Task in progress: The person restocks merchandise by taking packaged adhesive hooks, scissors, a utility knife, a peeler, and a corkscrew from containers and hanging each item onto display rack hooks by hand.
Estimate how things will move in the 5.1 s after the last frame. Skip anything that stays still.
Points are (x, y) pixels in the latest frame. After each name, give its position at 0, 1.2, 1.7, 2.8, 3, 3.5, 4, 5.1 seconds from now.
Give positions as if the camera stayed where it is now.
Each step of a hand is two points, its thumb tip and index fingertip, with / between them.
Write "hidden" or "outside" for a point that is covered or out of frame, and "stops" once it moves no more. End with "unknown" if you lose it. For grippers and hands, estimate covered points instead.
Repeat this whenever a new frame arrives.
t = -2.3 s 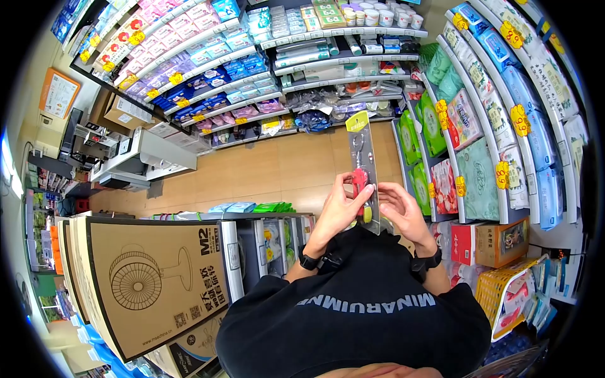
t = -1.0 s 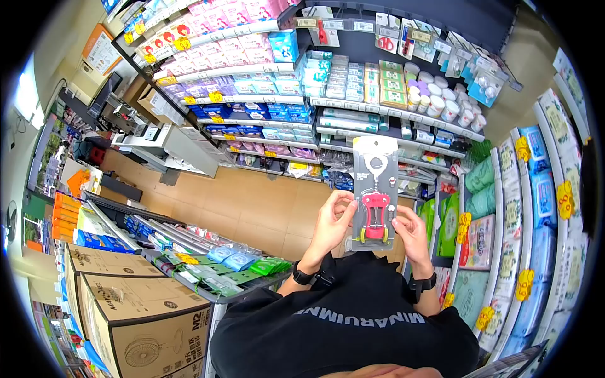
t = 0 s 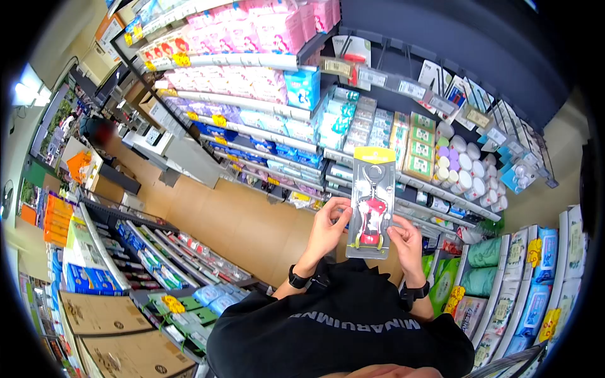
packaged red corkscrew: (372, 203) (372, 121) (374, 111) (384, 82) (384, 84) (383, 75) stops
left hand: (351, 210)/(350, 204) (352, 130)/(352, 127) (354, 118)/(353, 115) (350, 120)/(350, 113) (350, 123)/(349, 115) (348, 129)/(345, 118) (354, 154)/(355, 144) (374, 283)/(378, 271)
right hand: (389, 229)/(388, 217) (384, 153)/(386, 146) (386, 143)/(388, 136) (394, 103)/(395, 97) (393, 97)/(392, 96) (390, 105)/(395, 96) (383, 166)/(381, 153) (409, 305)/(415, 286)

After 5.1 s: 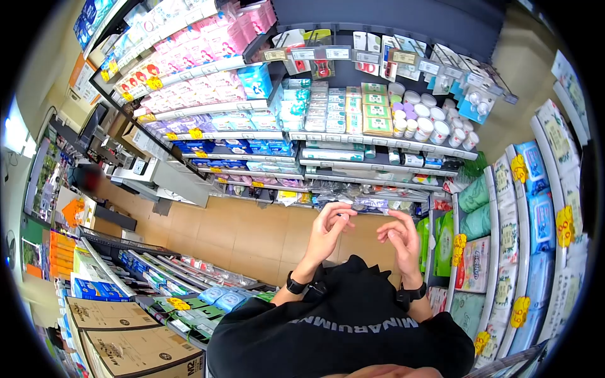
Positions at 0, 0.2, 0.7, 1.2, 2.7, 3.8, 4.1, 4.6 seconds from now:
left hand: (347, 217)/(348, 207) (350, 232)/(352, 221) (351, 300)/(355, 287) (336, 362)/(341, 352) outside outside/(474, 374) outside outside
right hand: (390, 232)/(390, 213) (393, 252)/(395, 231) (384, 328)/(391, 308) outside/(379, 364) outside outside outside outside

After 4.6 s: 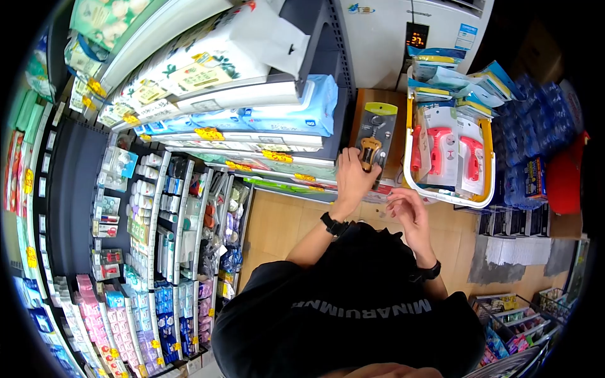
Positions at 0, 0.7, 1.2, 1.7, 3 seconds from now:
packaged orange corkscrew: (372, 142) (322, 200) (249, 254) (212, 298) (199, 269)
left hand: (374, 165)/(359, 156) (325, 232)/(303, 219) (233, 272)/(230, 266) (208, 312)/(210, 308) (197, 277)/(201, 270)
right hand: (396, 206)/(394, 192) (339, 217)/(337, 206) (270, 259)/(265, 251) (223, 298)/(217, 291) (205, 279)/(199, 266)

